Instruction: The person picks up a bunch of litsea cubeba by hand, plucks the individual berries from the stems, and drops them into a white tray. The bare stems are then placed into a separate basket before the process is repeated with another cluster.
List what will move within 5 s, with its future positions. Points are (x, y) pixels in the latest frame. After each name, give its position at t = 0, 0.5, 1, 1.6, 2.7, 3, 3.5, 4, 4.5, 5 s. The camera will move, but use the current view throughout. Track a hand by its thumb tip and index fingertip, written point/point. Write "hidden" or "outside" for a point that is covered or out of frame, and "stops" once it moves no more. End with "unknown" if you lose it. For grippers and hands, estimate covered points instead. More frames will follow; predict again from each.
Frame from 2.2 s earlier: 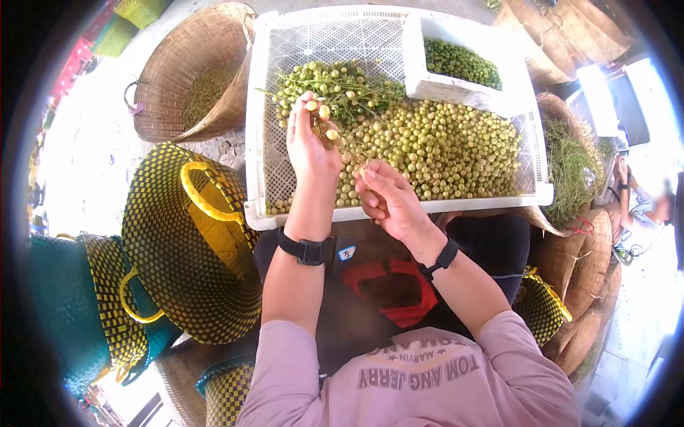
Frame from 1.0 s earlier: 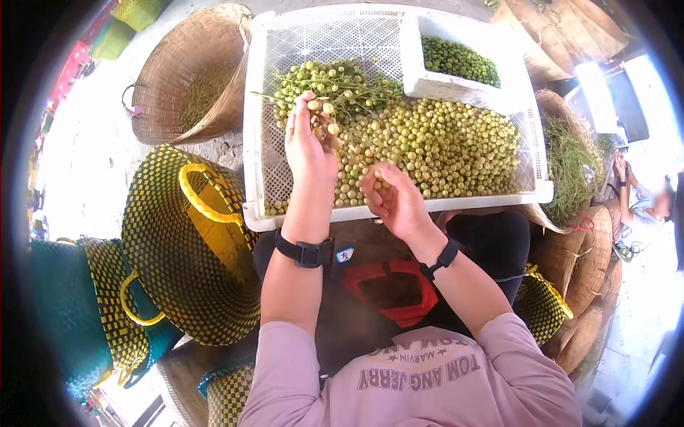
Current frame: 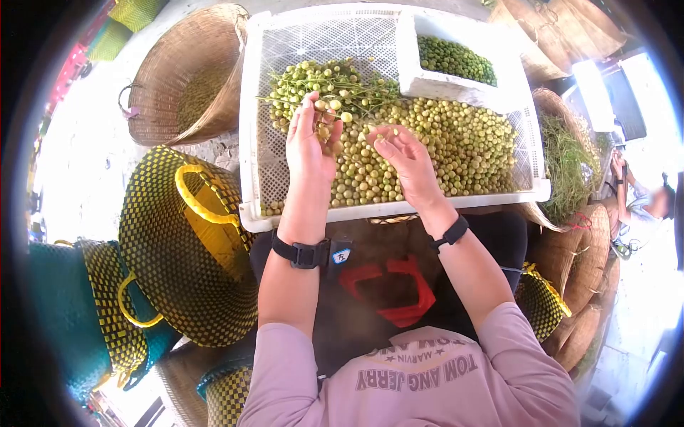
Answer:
litsea berry sprig: (330, 114) (325, 111) (339, 112) (325, 110) (365, 120) (372, 122) (377, 131) (378, 140) (372, 134) (358, 127)
left hand: (305, 103)/(313, 97) (312, 99)/(319, 95) (331, 101)/(337, 97) (316, 102)/(324, 99) (358, 110)/(363, 112) (364, 116)/(369, 118) (348, 106)/(360, 107) (364, 115)/(372, 114) (364, 112)/(365, 114) (352, 111)/(356, 112)
right hand: (382, 142)/(375, 134) (423, 133)/(413, 134) (373, 130)/(381, 122) (425, 110)/(429, 115) (380, 133)/(382, 137) (391, 135)/(387, 140) (396, 139)/(382, 141) (383, 149)/(365, 146) (375, 136)/(357, 143) (372, 131)/(368, 132)

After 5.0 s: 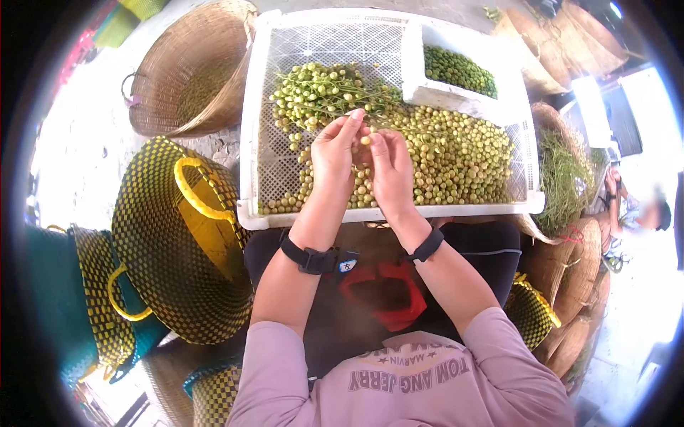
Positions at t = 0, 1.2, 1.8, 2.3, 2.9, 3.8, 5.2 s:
litsea berry sprig: (363, 130) (340, 120) (330, 119) (345, 109) (358, 121) (148, 268) hidden
left hand: (358, 114)/(362, 116) (330, 105)/(334, 107) (320, 103)/(325, 115) (337, 108)/(341, 105) (344, 111)/(350, 107) (135, 267)/(131, 267) (377, 118)/(378, 116)
right hand: (377, 135)/(372, 136) (377, 148)/(362, 154) (389, 152)/(377, 147) (397, 141)/(398, 141) (386, 136)/(377, 137) (468, 63)/(470, 58) (403, 126)/(390, 131)

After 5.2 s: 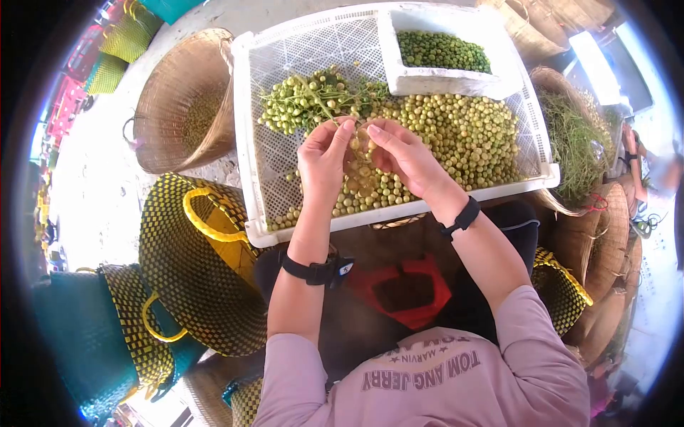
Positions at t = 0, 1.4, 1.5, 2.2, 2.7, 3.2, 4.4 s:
litsea berry sprig: (360, 158) (346, 160) (346, 160) (330, 157) (350, 152) (339, 141) (349, 148)
left hand: (348, 123)/(351, 121) (345, 126)/(352, 129) (343, 126)/(351, 128) (314, 118)/(326, 116) (340, 124)/(350, 118) (318, 116)/(321, 112) (328, 122)/(330, 118)
right hand: (374, 126)/(365, 134) (361, 133)/(357, 145) (359, 135)/(357, 144) (362, 166)/(354, 175) (363, 139)/(359, 140) (364, 151)/(376, 135) (367, 147)/(367, 139)

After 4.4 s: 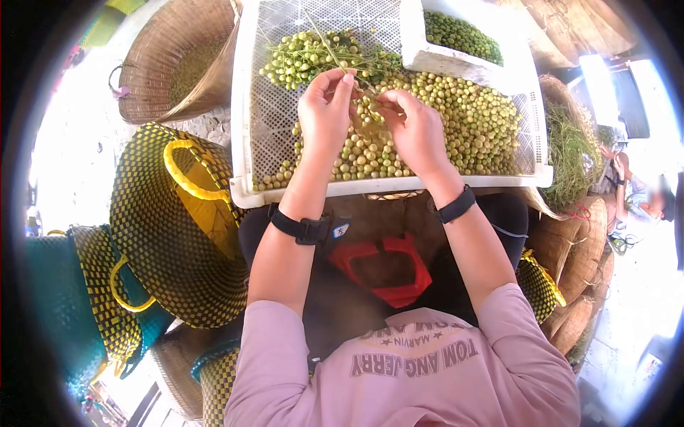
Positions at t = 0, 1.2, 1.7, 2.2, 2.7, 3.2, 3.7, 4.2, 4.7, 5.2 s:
litsea berry sprig: (366, 109) (353, 108) (340, 109) (340, 111) (317, 105) (321, 103) (336, 102) (340, 106) (339, 113) (334, 109)
left hand: (350, 77)/(350, 74) (333, 70)/(340, 66) (312, 67)/(320, 60) (312, 69)/(320, 62) (283, 67)/(286, 60) (287, 65)/(292, 59) (307, 65)/(315, 56) (306, 66)/(312, 59) stops
right hand: (385, 111)/(386, 103) (392, 117)/(383, 114) (397, 118)/(381, 129) (369, 125)/(350, 140) (385, 117)/(375, 126) (368, 122)/(356, 123) (384, 102)/(368, 116) (370, 116)/(361, 125) (379, 133)/(371, 132) (368, 109)/(343, 121)

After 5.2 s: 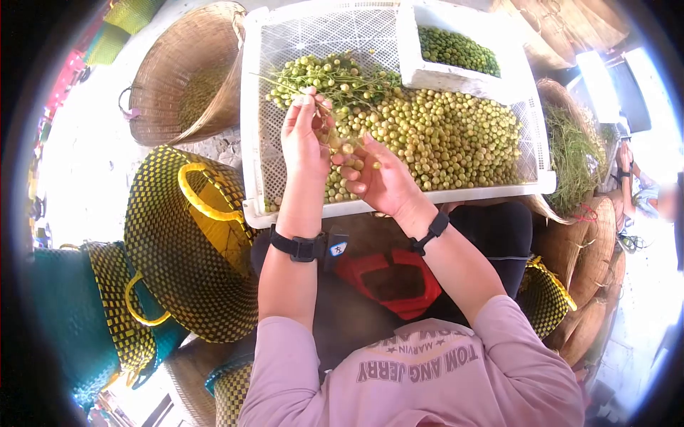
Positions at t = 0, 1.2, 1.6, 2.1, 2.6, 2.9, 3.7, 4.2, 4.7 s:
litsea berry sprig: (337, 135) (327, 113) (329, 115) (335, 115) (341, 108) (345, 110) (334, 108) (343, 114) (335, 110)
left hand: (308, 97)/(312, 91) (308, 99)/(311, 93) (310, 100)/(312, 94) (317, 99)/(318, 97) (323, 99)/(324, 95) (336, 101)/(336, 97) (302, 101)/(305, 97) (314, 101)/(318, 97) (331, 107)/(333, 103)
right hand: (369, 133)/(346, 146) (376, 126)/(362, 140) (366, 137)/(355, 144) (365, 135)/(354, 142) (374, 137)/(366, 138) (360, 126)/(350, 138) (354, 135)/(357, 122) (372, 120)/(368, 116) (383, 113)/(373, 121)

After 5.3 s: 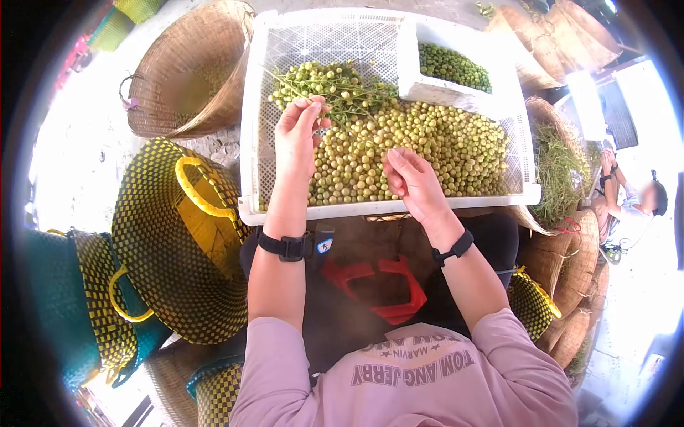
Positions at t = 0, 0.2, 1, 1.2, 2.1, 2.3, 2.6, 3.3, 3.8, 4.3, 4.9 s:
litsea berry sprig: (325, 109) (261, 98) hidden hidden hidden hidden hidden hidden hidden hidden hidden
litsea berry sprig: hidden hidden (301, 88) (311, 89) (348, 139) (371, 131) (370, 139) (358, 139) stops
left hand: (316, 104)/(317, 102) (271, 107)/(272, 99) (230, 157)/(224, 144) (287, 84)/(283, 94) (334, 117)/(326, 120) (354, 93)/(350, 100) (360, 108)/(363, 111) (345, 98)/(352, 103) (356, 105)/(356, 106) (350, 101)/(357, 106) (343, 100)/(354, 105)
right hand: (397, 150)/(387, 162) (416, 144)/(405, 155) (320, 84)/(323, 84) (328, 88)/(330, 90) (390, 151)/(388, 153) (411, 129)/(406, 126) (388, 130)/(382, 131) (404, 115)/(388, 115) (381, 122)/(377, 122) (396, 121)/(388, 124) (394, 121)/(384, 129)

